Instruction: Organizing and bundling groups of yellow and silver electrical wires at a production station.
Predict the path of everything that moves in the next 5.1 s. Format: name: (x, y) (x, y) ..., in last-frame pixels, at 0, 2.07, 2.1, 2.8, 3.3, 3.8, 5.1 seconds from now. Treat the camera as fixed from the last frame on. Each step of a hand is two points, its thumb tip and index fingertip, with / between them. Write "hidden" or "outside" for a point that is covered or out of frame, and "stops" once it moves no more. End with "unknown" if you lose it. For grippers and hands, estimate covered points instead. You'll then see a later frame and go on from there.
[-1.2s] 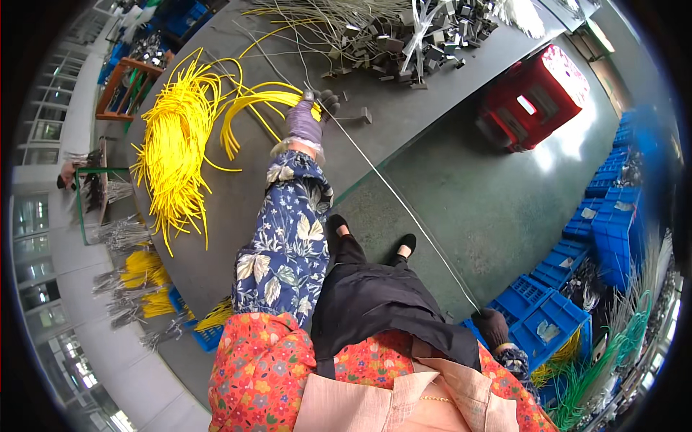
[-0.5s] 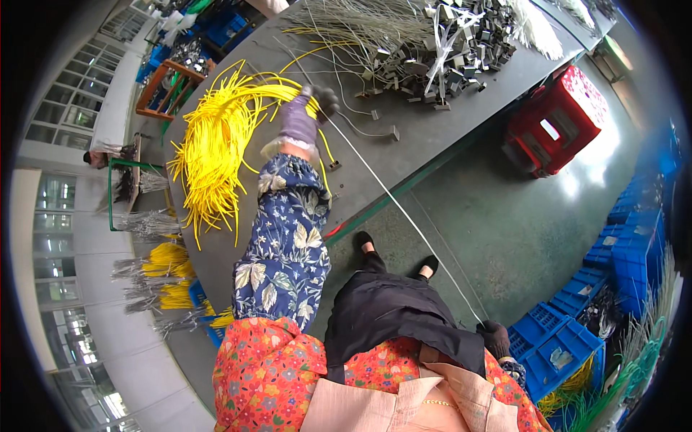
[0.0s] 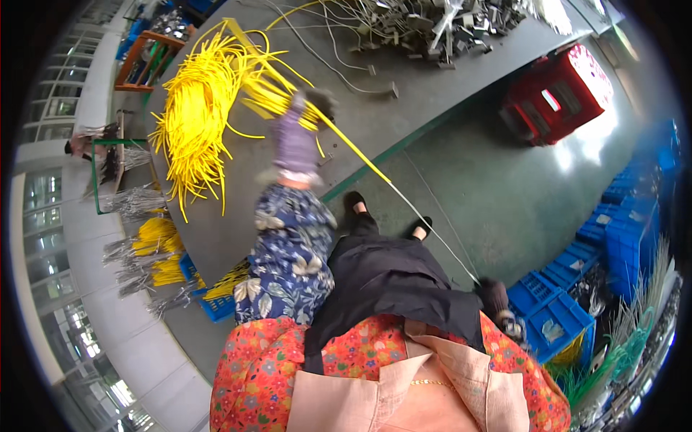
handful of yellow sleeves: (265, 95) (244, 84) (238, 83) (266, 112) (259, 63) (236, 61) (275, 76)
silver wire with metal clip: (346, 140) (304, 77) (304, 77) hidden hidden hidden hidden
silver wire with metal clip: (319, 56) (342, 151) (340, 145) hidden hidden hidden hidden
silver wire with metal clip: (329, 27) (329, 27) (329, 27) (325, 43) (384, 159) (376, 162) hidden
left hand: (313, 105)/(324, 104) (275, 84)/(288, 83) (274, 83)/(286, 83) (318, 107)/(325, 110) (300, 58)/(312, 59) (285, 57)/(297, 60) (289, 123)/(287, 124)
right hand: (474, 289)/(478, 283) (470, 268)/(472, 268) (465, 255)/(467, 254) (381, 114)/(388, 110) (474, 303)/(476, 306) (474, 299)/(475, 301) (357, 69)/(358, 51)

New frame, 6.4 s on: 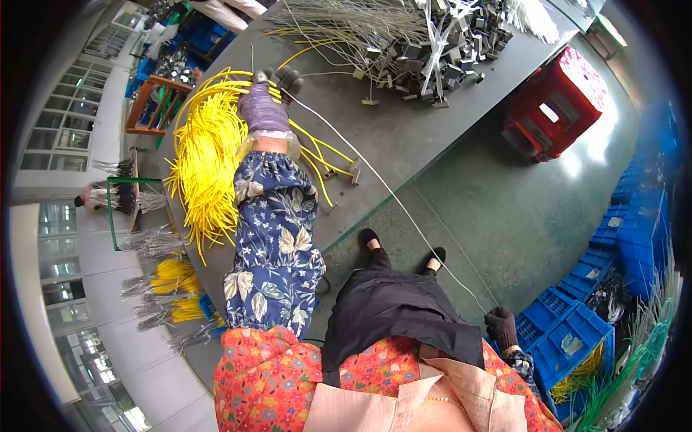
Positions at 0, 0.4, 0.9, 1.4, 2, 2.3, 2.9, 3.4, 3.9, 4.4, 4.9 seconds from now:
handful of yellow sleeves: (216, 85) (254, 115) (267, 128) (275, 152) (279, 133) (270, 136) (328, 132) (345, 142) (244, 101) (237, 111) (259, 120)
silver wire with metal clip: (384, 184) (381, 202) (363, 218) (381, 233) (322, 162) (302, 143) hidden hidden hidden hidden hidden
silver wire with metal clip: hidden hidden hidden hidden hidden hidden (371, 87) (389, 139) (392, 208) (373, 217) (379, 226)
left hand: (259, 73)/(270, 70) (281, 111)/(293, 109) (298, 128)/(308, 129) (336, 168)/(345, 170) (342, 168)/(342, 168) (286, 159)/(294, 162) (367, 148)/(380, 153) (394, 166)/(403, 177) (293, 105)/(304, 102) (275, 115)/(290, 113) (294, 136)/(306, 140)
right hand: (488, 316)/(491, 319) (488, 327)/(488, 329) (487, 332)/(488, 334) (486, 341)/(488, 343) (431, 241)/(430, 235) (354, 163)/(363, 146) (409, 191)/(407, 182) (438, 285)/(434, 275) (491, 340)/(495, 337) (488, 333)/(491, 328) (502, 330)/(503, 329)

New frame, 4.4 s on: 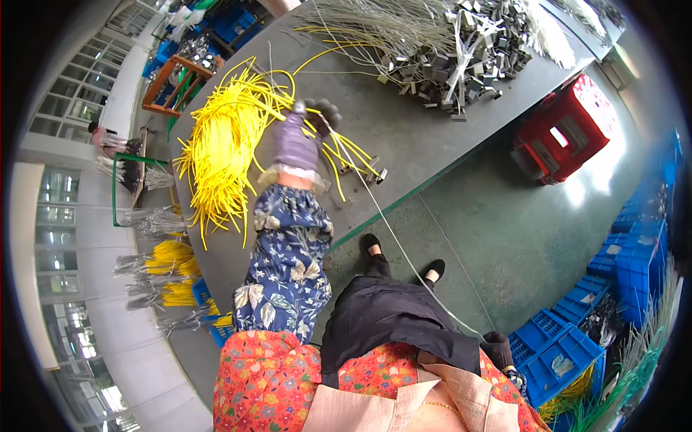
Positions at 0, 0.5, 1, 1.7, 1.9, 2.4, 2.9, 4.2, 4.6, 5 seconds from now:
handful of yellow sleeves: (265, 95) (284, 107) (312, 138) (376, 182) (315, 162) (261, 161) (268, 155) (304, 111) (316, 96) (318, 99)
silver wire with metal clip: (384, 216) (388, 226) (390, 230) (417, 279) (376, 222) (332, 205) (314, 175) hidden hidden hidden
white plastic tie strap: (464, 56) (464, 56) (464, 56) (464, 56) (464, 56) (464, 56) (464, 56) (464, 56) (412, 62) (368, 62)
bundle of silver wires with clips: (432, 49) (432, 49) (432, 49) (432, 49) (432, 49) (432, 49) (432, 49) (432, 49) (411, 33) (415, 60)
left hand: (302, 103)/(316, 104) (317, 127)/(327, 132) (342, 164)/(359, 164) (411, 249)/(413, 254) (367, 197)/(376, 203) (309, 167)/(327, 174) (338, 178)/(347, 181) (332, 133)/(342, 139) (355, 123)/(361, 130) (354, 128)/(359, 134)
right hand: (483, 345)/(486, 340) (497, 343)/(498, 343) (489, 346)/(491, 351) (474, 350)/(477, 359) (479, 347)/(484, 355) (464, 282)/(465, 286) (403, 226)/(401, 218) (489, 71)/(489, 61) (447, 77)/(447, 78) (387, 97)/(372, 84)

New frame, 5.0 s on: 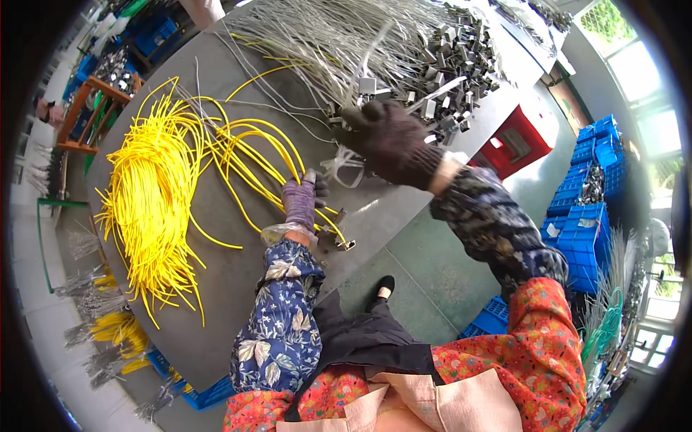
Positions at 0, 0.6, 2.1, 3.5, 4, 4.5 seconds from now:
handful of yellow sleeves: (265, 135) (255, 140) (249, 154) (138, 129) (200, 217) (162, 273)
silver wire with metal clip: hidden hidden (283, 163) (345, 243) (322, 253) (255, 175)
white plastic tie strap: (362, 108) (395, 74) hidden hidden hidden hidden
left hand: (311, 170)/(316, 176) (307, 184)/(310, 192) (294, 180)/(305, 185) (187, 114)/(208, 109) (261, 208)/(284, 207) (239, 208)/(245, 223)
right hand: (367, 144)/(349, 127) (398, 43)/(398, 49) (347, 261)/(346, 242) (455, 331)/(452, 326) (437, 319)/(436, 313) (324, 205)/(324, 171)

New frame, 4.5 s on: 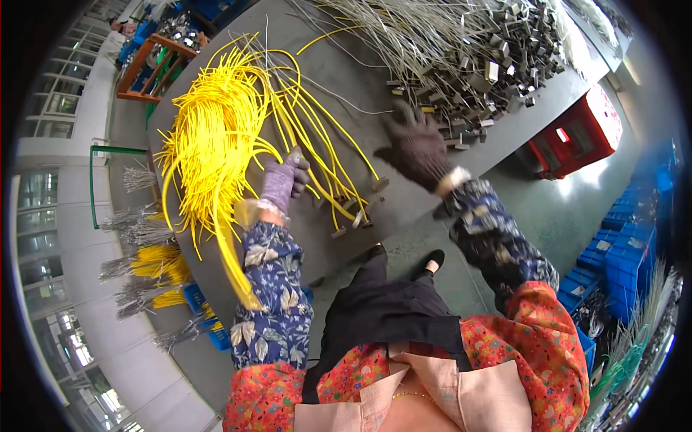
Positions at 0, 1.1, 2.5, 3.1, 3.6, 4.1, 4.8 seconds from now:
handful of yellow sleeves: (222, 194) (230, 31) (321, 105) (301, 110) (428, 213) (399, 140) (283, 101)
silver wire with metal clip: (330, 94) (416, 209) (448, 197) (380, 267) (407, 279) (394, 195) (348, 123)
left hand: (310, 145)/(314, 160) (276, 60)/(293, 57) (324, 170)/(338, 176) (299, 163)/(307, 160) (423, 286)/(431, 292) (417, 204)/(419, 203) (245, 178)/(257, 172)
right hand: (393, 152)/(397, 120) (489, 323)/(490, 325) (494, 311)/(497, 308) (512, 303)/(513, 299) (495, 316)/(494, 313) (474, 280)/(470, 284) (403, 174)/(418, 140)

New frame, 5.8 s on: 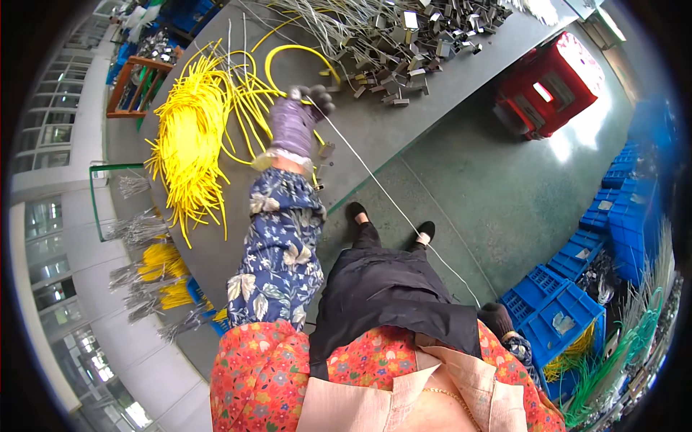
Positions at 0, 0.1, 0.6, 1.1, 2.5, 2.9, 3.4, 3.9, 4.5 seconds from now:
handful of yellow sleeves: (276, 52) (233, 34) (201, 60) (332, 112) (249, 112) (272, 69) (296, 65) (242, 57) (302, 123)
silver wire with metal clip: (373, 175) (373, 178) (361, 175) (355, 157) (288, 109) hidden hidden hidden hidden
silver wire with metal clip: hidden hidden hidden hidden hidden (345, 67) (381, 176) (374, 176) (349, 166)
left hand: (294, 88)/(304, 91) (271, 75)/(283, 76) (246, 60)/(257, 66) (355, 171)/(367, 170) (242, 142)/(246, 143) (290, 129)/(300, 133) (325, 105)/(330, 105) (266, 70)/(277, 69) (330, 134)/(342, 140)
right hand: (478, 313)/(481, 313) (477, 308)/(480, 308) (480, 293)/(483, 295) (467, 288)/(468, 289) (330, 156)/(340, 130) (373, 129)/(377, 124) (473, 320)/(474, 318) (476, 312)/(477, 310) (465, 296)/(466, 294)

